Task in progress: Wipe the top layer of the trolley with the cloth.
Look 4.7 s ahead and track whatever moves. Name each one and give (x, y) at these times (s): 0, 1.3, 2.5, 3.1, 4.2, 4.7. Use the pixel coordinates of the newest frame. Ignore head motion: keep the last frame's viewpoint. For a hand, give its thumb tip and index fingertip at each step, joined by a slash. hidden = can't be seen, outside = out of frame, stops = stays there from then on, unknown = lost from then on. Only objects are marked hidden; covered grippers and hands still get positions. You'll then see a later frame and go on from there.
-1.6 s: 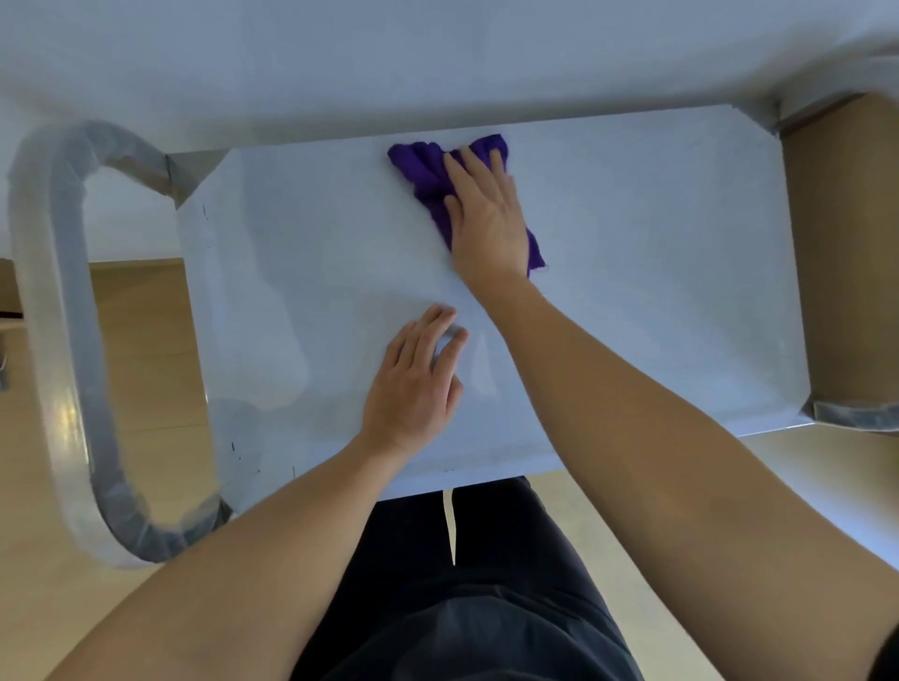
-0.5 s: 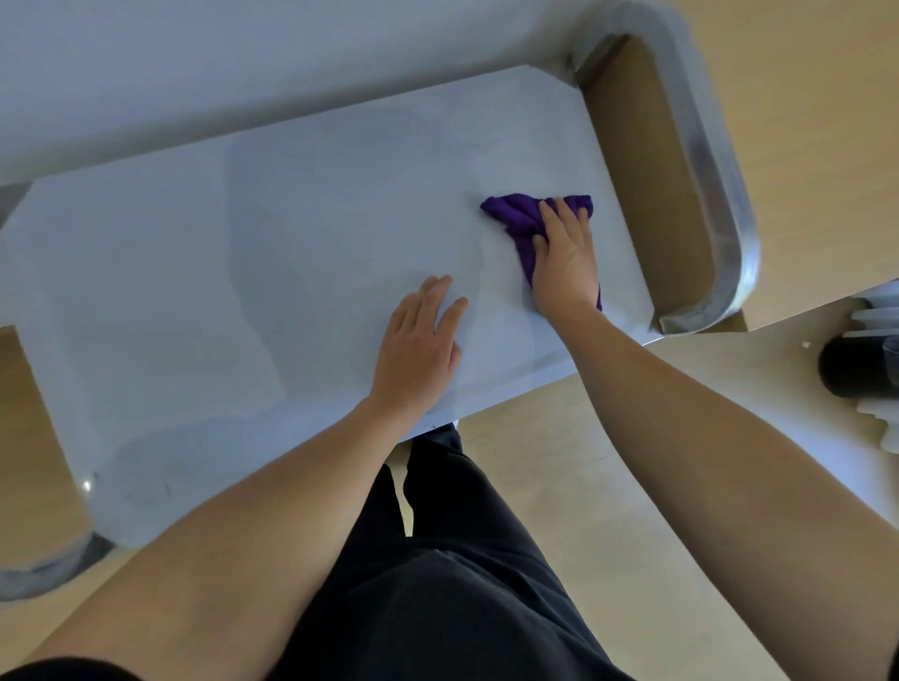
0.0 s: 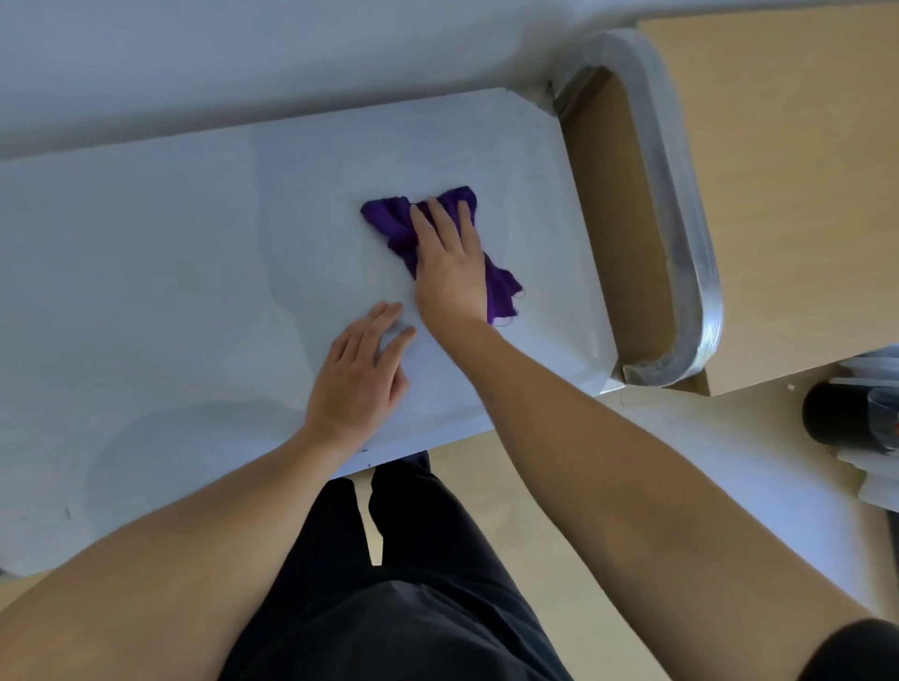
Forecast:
purple cloth: (442, 250) (548, 307) (240, 351) (173, 431) (141, 412) (186, 431)
left hand: (388, 358)/(403, 328) (389, 363)/(403, 337) (133, 489)/(144, 456) (118, 461)/(121, 440) (79, 421)/(69, 363) (126, 432)/(121, 432)
right hand: (435, 256)/(424, 212) (540, 301)/(545, 272) (221, 353)/(222, 310) (194, 415)/(201, 379) (193, 375)/(171, 348) (228, 419)/(279, 382)

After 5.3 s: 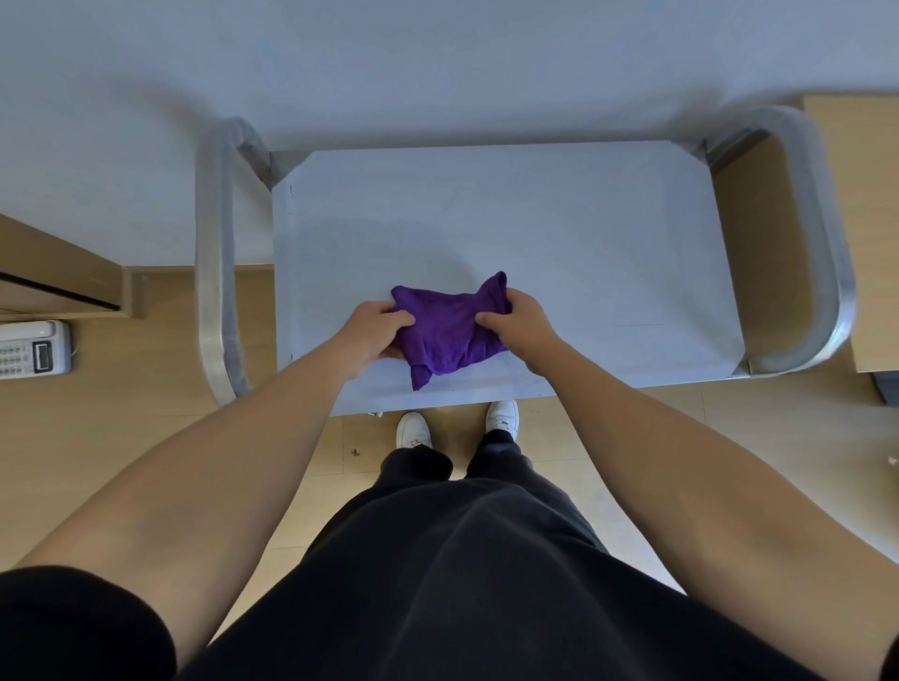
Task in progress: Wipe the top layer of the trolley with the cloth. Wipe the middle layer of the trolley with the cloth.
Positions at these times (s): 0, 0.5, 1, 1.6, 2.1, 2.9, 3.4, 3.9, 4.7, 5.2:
purple cloth: (448, 329) (450, 330) (441, 251) (457, 312) (451, 312) (439, 350) (458, 478) (432, 451) (366, 384) (355, 356)
left hand: (412, 323)/(417, 320) (411, 308)/(413, 314) (389, 264)/(404, 245) (420, 310)/(400, 307) (407, 300)/(403, 297) (365, 337)/(373, 334) (386, 478)/(392, 474) (376, 472)/(380, 464) (349, 426)/(357, 408) (349, 416)/(354, 398)
right hand: (480, 316)/(485, 308) (485, 306)/(491, 306) (513, 278)/(481, 252) (478, 309)/(520, 313) (501, 294)/(508, 281) (445, 330)/(454, 324) (463, 463)/(465, 454) (436, 437)/(441, 426) (359, 397)/(355, 378) (352, 360)/(340, 348)

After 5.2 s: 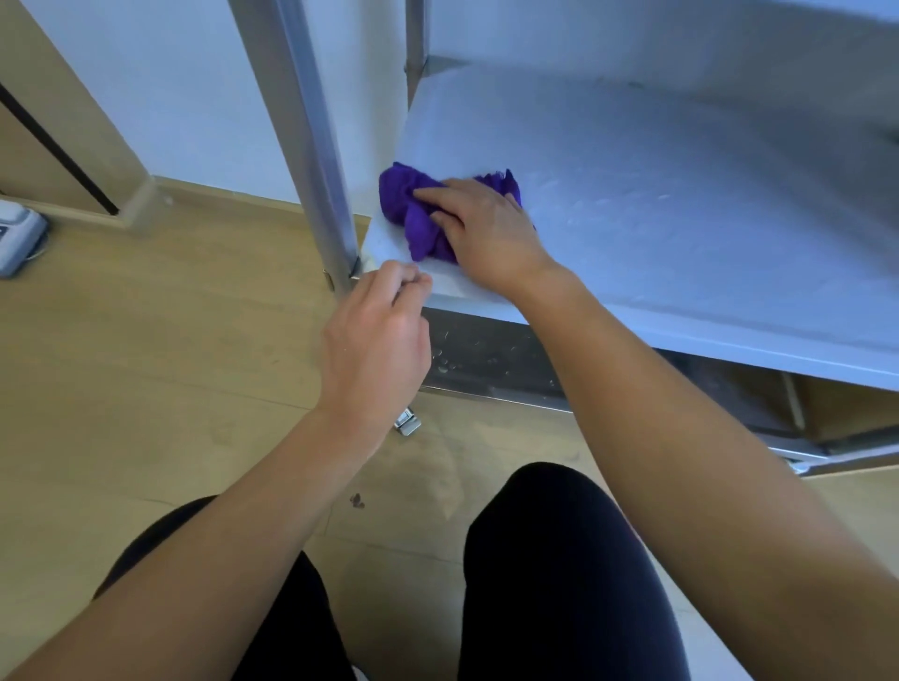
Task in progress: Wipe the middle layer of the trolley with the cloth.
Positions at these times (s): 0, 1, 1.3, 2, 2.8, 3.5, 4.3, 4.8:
purple cloth: (442, 211) (444, 207) (455, 210) (468, 226) (590, 210) (558, 197) (512, 164) (479, 83)
left hand: (398, 316)/(421, 282) (397, 306)/(412, 302) (415, 282)/(421, 282) (417, 269)/(414, 282) (473, 247)/(468, 237) (471, 250)/(470, 239) (464, 220)/(460, 215) (465, 220)/(462, 224)
right hand: (438, 208)/(418, 190) (435, 205)/(424, 185) (453, 209)/(439, 193) (452, 220)/(446, 195) (565, 206)/(567, 177) (536, 188)/(531, 163) (498, 154)/(487, 140) (468, 71)/(456, 69)

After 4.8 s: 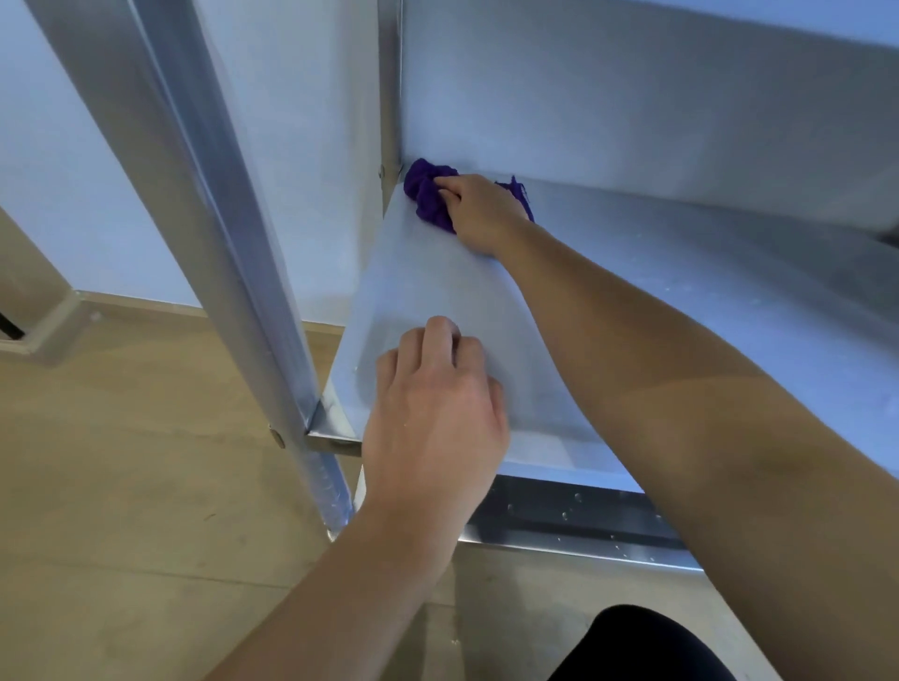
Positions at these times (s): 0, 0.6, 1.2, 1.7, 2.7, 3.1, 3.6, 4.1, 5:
purple cloth: (457, 198) (463, 291) (451, 200) (500, 259) (529, 244) (602, 223) (521, 215) (610, 229) (620, 372)
left hand: (463, 373)/(457, 370) (469, 376)/(460, 378) (473, 378)/(464, 379) (485, 367)/(467, 370) (549, 352)/(549, 345) (540, 356)/(541, 345) (539, 358)/(543, 347) (546, 352)/(545, 340) (540, 346)/(545, 323)
right hand: (444, 187)/(429, 184) (474, 295)/(445, 281) (448, 190)/(428, 194) (499, 257)/(479, 245) (526, 237)/(506, 232) (608, 213)/(589, 210) (531, 207)/(513, 200) (613, 227)/(591, 220) (625, 374)/(589, 348)

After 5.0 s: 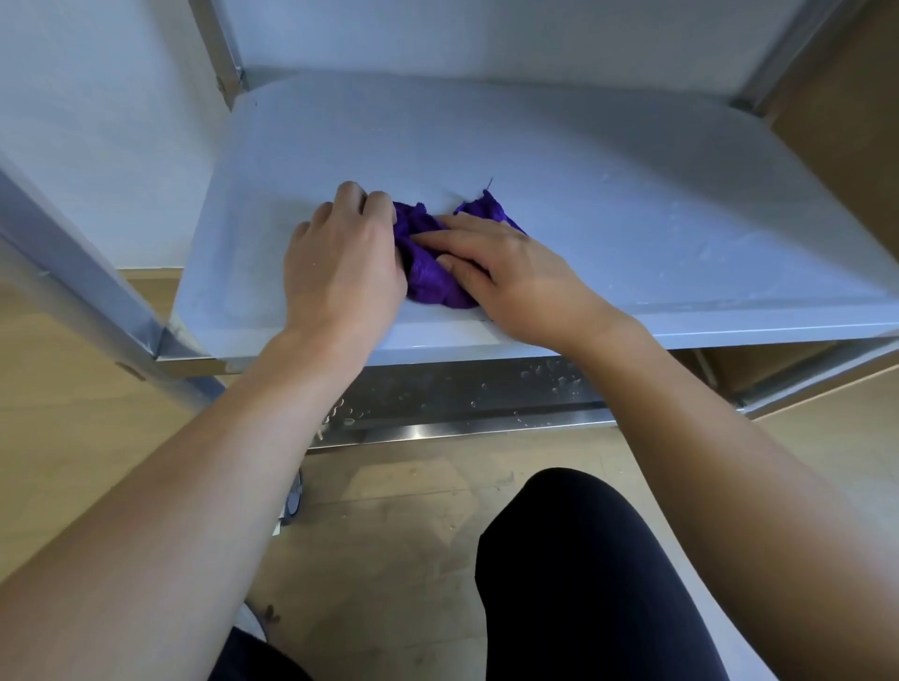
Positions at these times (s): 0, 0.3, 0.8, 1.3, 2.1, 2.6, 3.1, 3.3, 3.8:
purple cloth: (447, 253) (488, 252) (612, 250) (632, 252) (578, 195) (539, 169) (529, 115) (575, 121) (554, 127)
left hand: (368, 238)/(375, 216) (423, 235)/(426, 215) (581, 256)/(576, 241) (599, 289)/(585, 242) (559, 277)/(536, 280) (556, 274)/(539, 274) (552, 280)/(539, 280) stops
right hand: (448, 253)/(419, 234) (493, 250)/(464, 233) (625, 252)/(591, 237) (646, 250)/(615, 235) (584, 197)/(556, 186) (541, 163)/(515, 160) (531, 106)/(509, 104) (576, 111)/(565, 103) (555, 126)/(535, 121)

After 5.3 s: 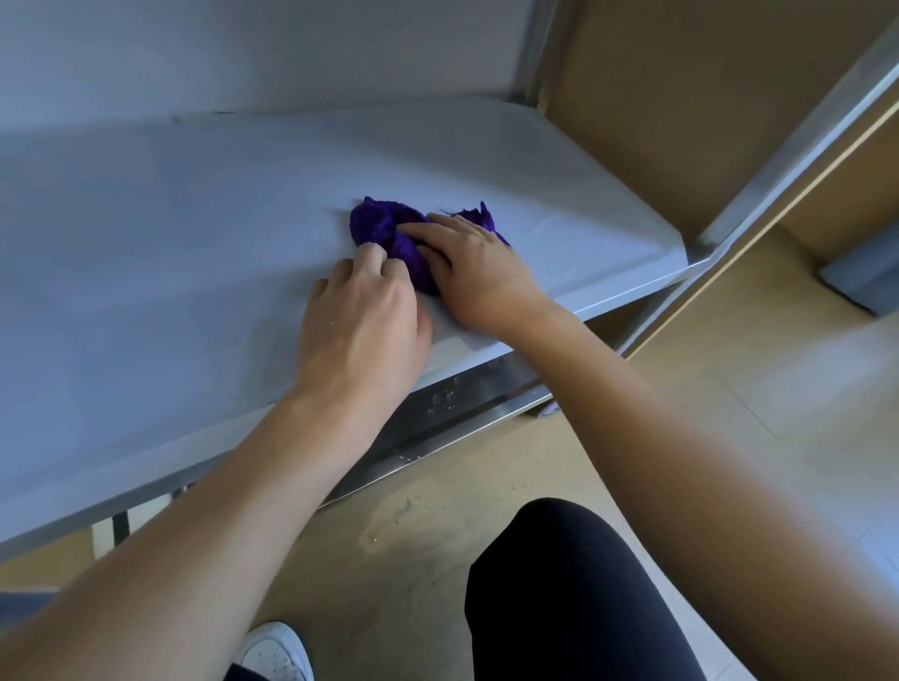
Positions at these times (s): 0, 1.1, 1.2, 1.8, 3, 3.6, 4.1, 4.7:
purple cloth: (414, 243) (544, 216) (587, 212) (444, 235) (402, 130) (417, 172) (531, 147) (491, 110)
left hand: (395, 298)/(385, 293) (435, 297)/(414, 290) (433, 298)/(415, 291) (425, 299)/(413, 295) (432, 300)/(421, 301) stops
right hand: (424, 242)/(403, 228) (551, 212)/(531, 200) (594, 210)/(574, 196) (439, 233)/(417, 214) (398, 123)/(382, 136) (434, 167)/(416, 151) (537, 141)/(523, 129) (492, 113)/(483, 106)

